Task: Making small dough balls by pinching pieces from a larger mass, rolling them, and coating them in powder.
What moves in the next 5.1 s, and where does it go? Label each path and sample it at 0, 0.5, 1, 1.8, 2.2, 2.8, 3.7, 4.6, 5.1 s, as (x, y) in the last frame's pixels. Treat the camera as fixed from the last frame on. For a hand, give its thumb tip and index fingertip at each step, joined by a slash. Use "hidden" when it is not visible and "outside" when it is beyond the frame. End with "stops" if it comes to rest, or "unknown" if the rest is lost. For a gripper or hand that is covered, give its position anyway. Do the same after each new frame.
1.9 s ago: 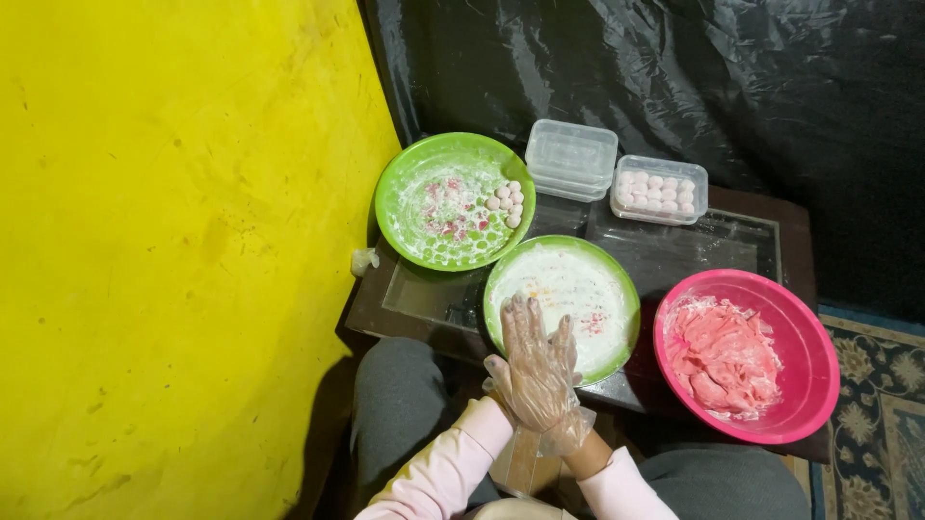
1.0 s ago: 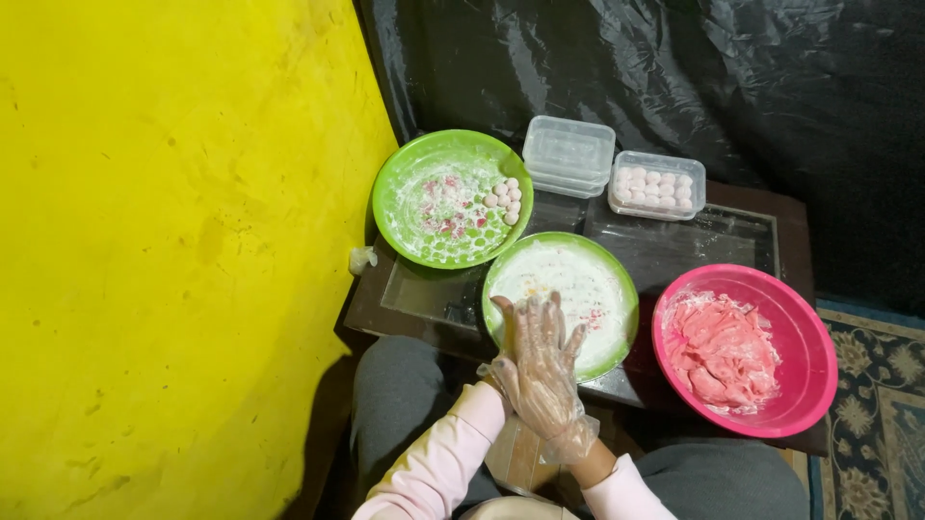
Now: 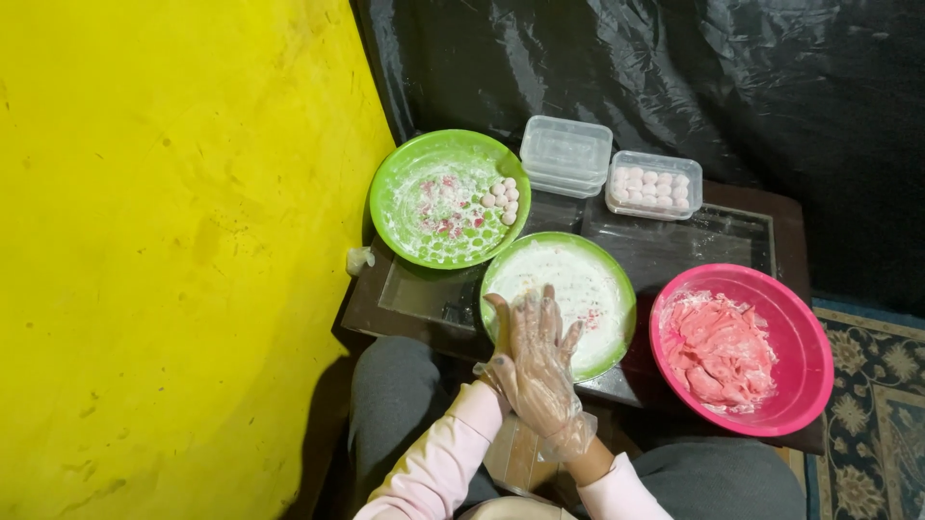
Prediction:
small pink dough ball: hidden hidden hidden hidden hidden hidden (535, 358) (533, 321) (538, 337)
left hand: (483, 303)/(546, 282) (485, 310)/(558, 295) (469, 316)/(526, 276) (466, 320)/(540, 295) (478, 331)/(514, 287) (467, 324)/(529, 303) (525, 313)/(532, 304) (536, 323)/(533, 317) (541, 334)/(534, 337)
right hand: (500, 349)/(523, 297) (518, 305)/(542, 262) (499, 346)/(519, 296) (530, 316)/(552, 277) (498, 351)/(517, 298) (533, 319)/(554, 282) (534, 312)/(553, 281) (540, 362)/(529, 342) (540, 363)/(555, 348)

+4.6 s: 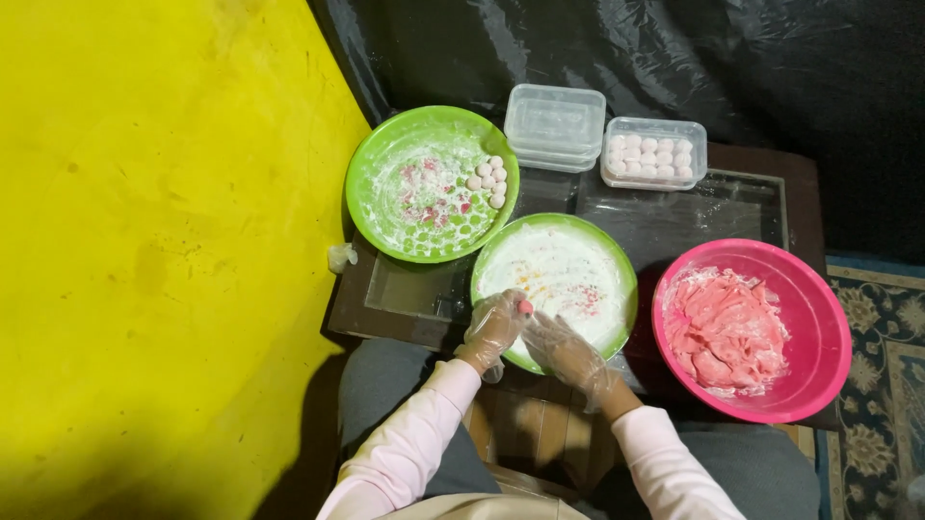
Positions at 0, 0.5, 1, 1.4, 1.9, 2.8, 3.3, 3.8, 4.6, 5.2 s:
small pink dough ball: (525, 308) (534, 325) (547, 337) (558, 336) (573, 334) hidden hidden (495, 189) stops
left hand: (527, 311)/(524, 304) (534, 320)/(528, 323) (547, 332)/(543, 322) (520, 318)/(530, 309) (521, 318)/(529, 306) (522, 316)/(521, 314) (524, 318)/(527, 310) (526, 319)/(530, 311) (509, 318)/(522, 307) (513, 323)/(521, 320)
right hand: (535, 349)/(522, 328) (535, 349)/(551, 333) (569, 336)/(567, 322) (540, 321)/(548, 299) (553, 342)/(557, 331) (512, 297)/(520, 294) (557, 324)/(558, 311) (565, 334)/(564, 327) (547, 311)/(549, 312) (526, 242)/(533, 251)

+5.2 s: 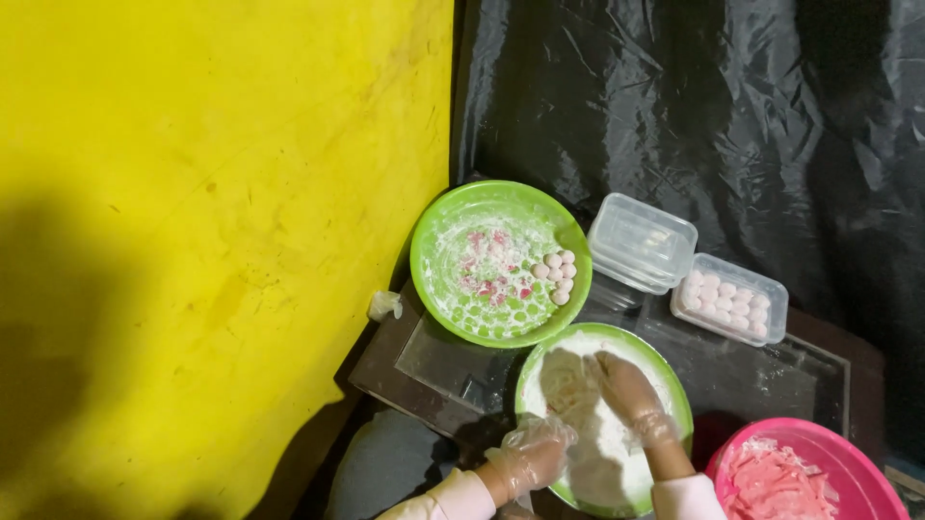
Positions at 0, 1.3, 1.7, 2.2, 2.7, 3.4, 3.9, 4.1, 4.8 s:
left hand: (555, 449)/(562, 445) (557, 450)/(569, 440) (583, 471)/(599, 451) outside/(746, 489) outside outside stops
right hand: (588, 361)/(590, 369) (611, 352)/(615, 359) (707, 472)/(708, 451) outside/(768, 515) (748, 500)/(751, 497) (735, 510)/(756, 502) (774, 514)/(774, 516) (737, 501)/(752, 500) (788, 517)/(781, 498)

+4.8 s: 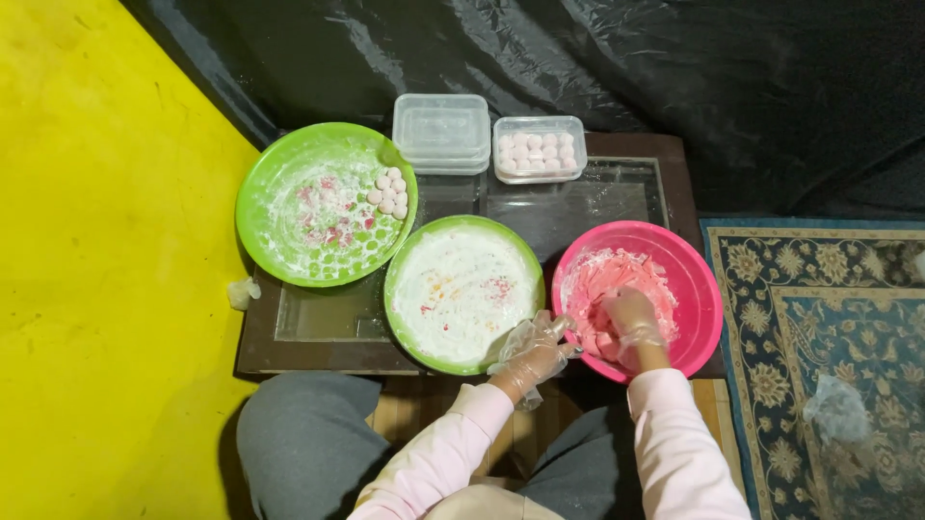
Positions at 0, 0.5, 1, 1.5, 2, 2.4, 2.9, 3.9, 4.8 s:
soft piece of pink dough: hidden hidden hidden hidden (504, 325) (474, 347) (467, 366) hidden (462, 373)
left hand: (583, 349)/(569, 334) (580, 348)/(570, 330) (577, 347)/(567, 329) (564, 326)/(551, 295) (509, 342)/(514, 322) (484, 357)/(484, 338) (470, 371)/(466, 374) (458, 363)/(461, 353) (472, 382)/(473, 387)
right hand: (600, 309)/(597, 298) (593, 330)/(597, 319) (606, 325)/(612, 321) (626, 296)/(623, 291) (514, 355)/(501, 324) (499, 371)/(490, 332) (462, 379)/(469, 349) (463, 398)/(454, 350) (456, 378)/(456, 363)

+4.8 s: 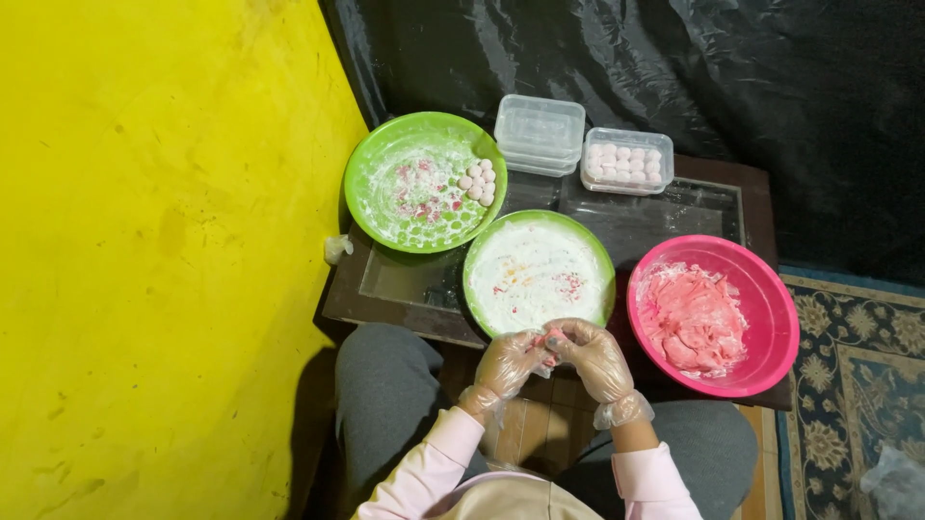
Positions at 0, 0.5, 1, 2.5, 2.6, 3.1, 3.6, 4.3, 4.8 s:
left hand: (560, 345)/(558, 353) (549, 354)/(558, 342) (543, 338)/(550, 320) (553, 340)/(564, 319) (552, 338)/(560, 322) (553, 342)/(558, 339) (547, 346)/(560, 328) (551, 327)/(551, 322) (546, 347)/(553, 341)
right hand: (549, 337)/(548, 326) (570, 313)/(560, 319) (575, 354)/(558, 320) (568, 357)/(557, 315) (568, 349)/(573, 308) (569, 321)/(561, 328) (579, 314)/(565, 308) (548, 346)/(556, 309) (574, 313)/(562, 321)

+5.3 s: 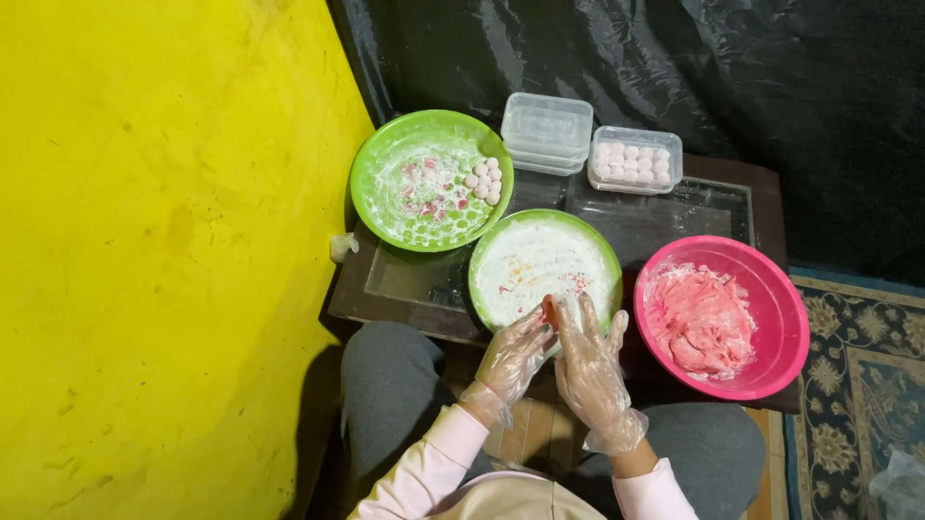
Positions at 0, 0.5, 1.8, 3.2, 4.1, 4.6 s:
soft piece of pink dough: (549, 311) (553, 324) (546, 318) (542, 311) (561, 339) (548, 326)
left hand: (548, 332)/(551, 307) (552, 332)/(551, 318) (551, 327)/(550, 309) (550, 329)/(556, 304) (550, 350)/(555, 338) (542, 327)/(552, 309)
right hand: (568, 352)/(561, 302) (544, 346)/(555, 299) (572, 346)/(567, 291) (562, 355)/(554, 304) (572, 309)/(558, 325) (558, 339)/(550, 315)

